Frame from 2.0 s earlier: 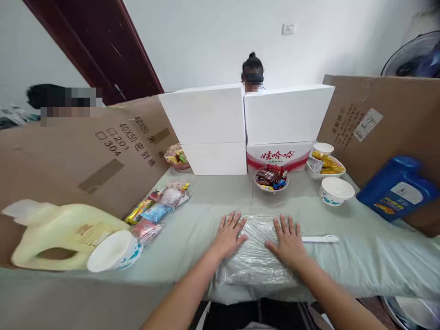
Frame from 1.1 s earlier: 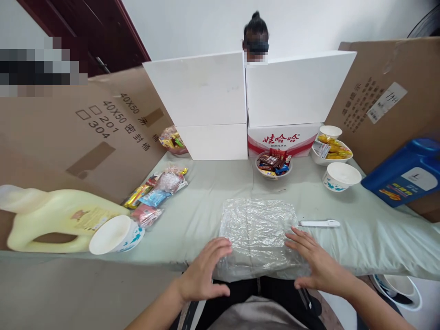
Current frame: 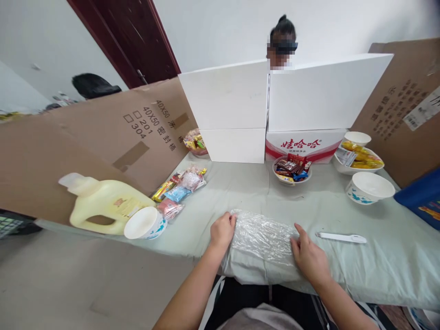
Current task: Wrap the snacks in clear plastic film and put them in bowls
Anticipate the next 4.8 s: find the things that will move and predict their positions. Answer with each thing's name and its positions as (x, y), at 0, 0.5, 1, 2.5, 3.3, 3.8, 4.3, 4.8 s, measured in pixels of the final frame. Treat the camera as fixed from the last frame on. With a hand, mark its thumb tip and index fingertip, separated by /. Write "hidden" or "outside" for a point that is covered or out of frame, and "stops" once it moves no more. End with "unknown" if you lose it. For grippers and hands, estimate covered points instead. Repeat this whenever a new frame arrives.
clear plastic film sheet: (263, 238) (266, 237) (274, 238) (271, 233) (270, 230) (278, 247) (290, 263) (281, 241)
left hand: (234, 216)/(231, 221) (243, 219)/(240, 221) (265, 246)/(268, 224) (237, 218)/(239, 219) (260, 229)/(261, 224) (256, 226)/(257, 215) (283, 259)/(288, 235) (280, 258)/(284, 228)
right hand: (295, 238)/(296, 226) (295, 238)/(295, 226) (291, 240)/(291, 223) (305, 235)/(303, 234) (269, 246)/(269, 224) (309, 281)/(297, 260) (302, 293)/(294, 300) (283, 224)/(281, 222)

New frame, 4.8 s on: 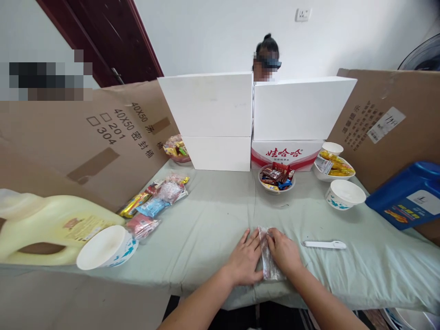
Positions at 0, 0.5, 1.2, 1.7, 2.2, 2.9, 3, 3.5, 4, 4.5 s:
left hand: (267, 274)/(271, 240) (267, 258)/(267, 257) (261, 231)/(264, 225) (268, 249)/(271, 246) (267, 264)/(277, 257) (256, 259)/(270, 245) (256, 259)/(270, 251) (263, 259)/(271, 256) (263, 252)/(268, 251) (246, 241)/(246, 232)
right hand: (270, 236)/(268, 233) (268, 236)/(269, 229) (270, 305)/(263, 277) (277, 296)/(267, 276) (277, 293)/(268, 283) (273, 246)/(271, 249) (273, 246)/(271, 250) (271, 242)/(274, 247) (281, 236)/(281, 235) (256, 270)/(259, 240)

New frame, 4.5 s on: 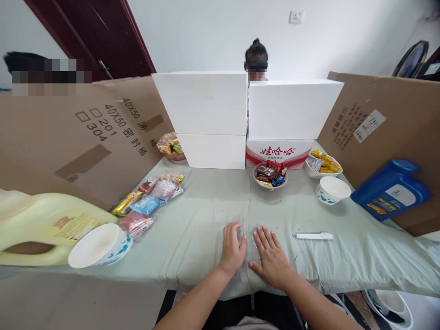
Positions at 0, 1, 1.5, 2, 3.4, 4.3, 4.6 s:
clear plastic film sheet: (165, 190) (165, 190) (165, 190) (168, 186) (256, 234) (262, 237) (261, 233)
white utility knife: (314, 237) (314, 237) (314, 237) (314, 237) (316, 242) (322, 246) (322, 246)
left hand: (242, 235)/(242, 226) (248, 236)/(251, 233) (200, 203)/(200, 192) (173, 192)/(170, 182) (248, 238)/(246, 232) (225, 242)/(226, 240) (249, 230)/(251, 219)
right hand: (251, 261)/(254, 233) (323, 189)/(329, 187) unknown

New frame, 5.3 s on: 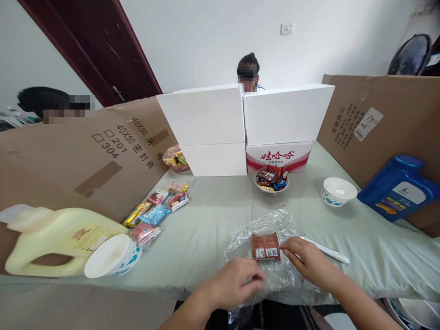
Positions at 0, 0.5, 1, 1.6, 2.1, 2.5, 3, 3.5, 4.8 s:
clear plastic film sheet: (265, 257) (259, 260) (258, 253) (258, 253) (258, 253) (260, 260) (273, 271) (259, 261) (257, 267)
brown snack packet: (265, 247) (264, 230) (265, 176) stops
left hand: (262, 284)/(268, 284) (258, 235)/(265, 221) (257, 183)/(268, 174) (255, 189)/(260, 182) (257, 186)/(259, 180) (248, 244)/(251, 231) (232, 322)/(248, 296) (232, 257)/(235, 243) (222, 266)/(218, 266)
right hand: (285, 250)/(277, 250) (281, 242)/(272, 232) (280, 241)/(271, 231) (280, 241)/(272, 233) (281, 240)/(272, 232) (277, 241)/(271, 228) (308, 291)/(296, 271) (277, 255)/(274, 240) (297, 268)/(289, 268)

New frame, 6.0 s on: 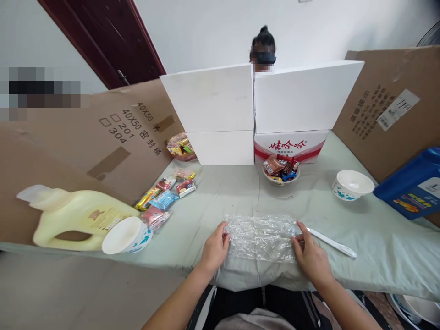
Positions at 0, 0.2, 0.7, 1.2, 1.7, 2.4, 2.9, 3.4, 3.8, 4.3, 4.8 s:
clear plastic film sheet: (262, 238) (262, 237) (263, 238) (264, 238) (248, 238) (248, 241) (244, 236) (240, 234) (243, 234) (268, 253) (264, 242)
left hand: (226, 235)/(228, 225) (228, 235)/(234, 229) (250, 237)/(257, 236) (267, 256)/(268, 227) (222, 259)/(226, 241) (212, 245)/(215, 248) (217, 227)/(218, 227) (210, 221)/(211, 221) (245, 250)/(242, 227) (267, 257)/(275, 250) (264, 262)/(271, 259)
right hand: (295, 238)/(297, 223) (298, 237)/(292, 226) (293, 236)/(286, 227) (274, 242)/(272, 223) (283, 274)/(275, 250) (283, 257)/(279, 259) (272, 235)/(271, 233) (270, 231)/(268, 224) (250, 265)/(250, 234) (295, 294)/(283, 293) (262, 222)/(255, 224)

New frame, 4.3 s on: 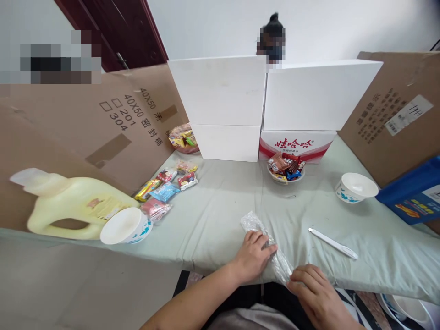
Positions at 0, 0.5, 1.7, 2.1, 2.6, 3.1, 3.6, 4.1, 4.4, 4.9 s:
clear plastic film sheet: (271, 250) (267, 239) (266, 239) (268, 243) (261, 231) (265, 229) (327, 186) hidden hidden hidden
white paper bowl with blue pattern: (356, 188) (356, 188) (356, 188) (356, 188) (356, 188) (356, 188) (356, 188) (354, 179) (353, 175) (343, 158)
left hand: (269, 255)/(277, 247) (266, 259)/(274, 257) (266, 239)/(271, 224) (269, 249)/(275, 224) (256, 232)/(264, 217) (259, 234)/(263, 229) (250, 225)/(256, 223) stops
right hand: (299, 291)/(287, 290) (265, 219)/(259, 221) (274, 280)/(266, 259) (277, 263)/(269, 265) (266, 223)/(265, 224) (274, 227)/(267, 218) (334, 200)/(325, 192) unknown

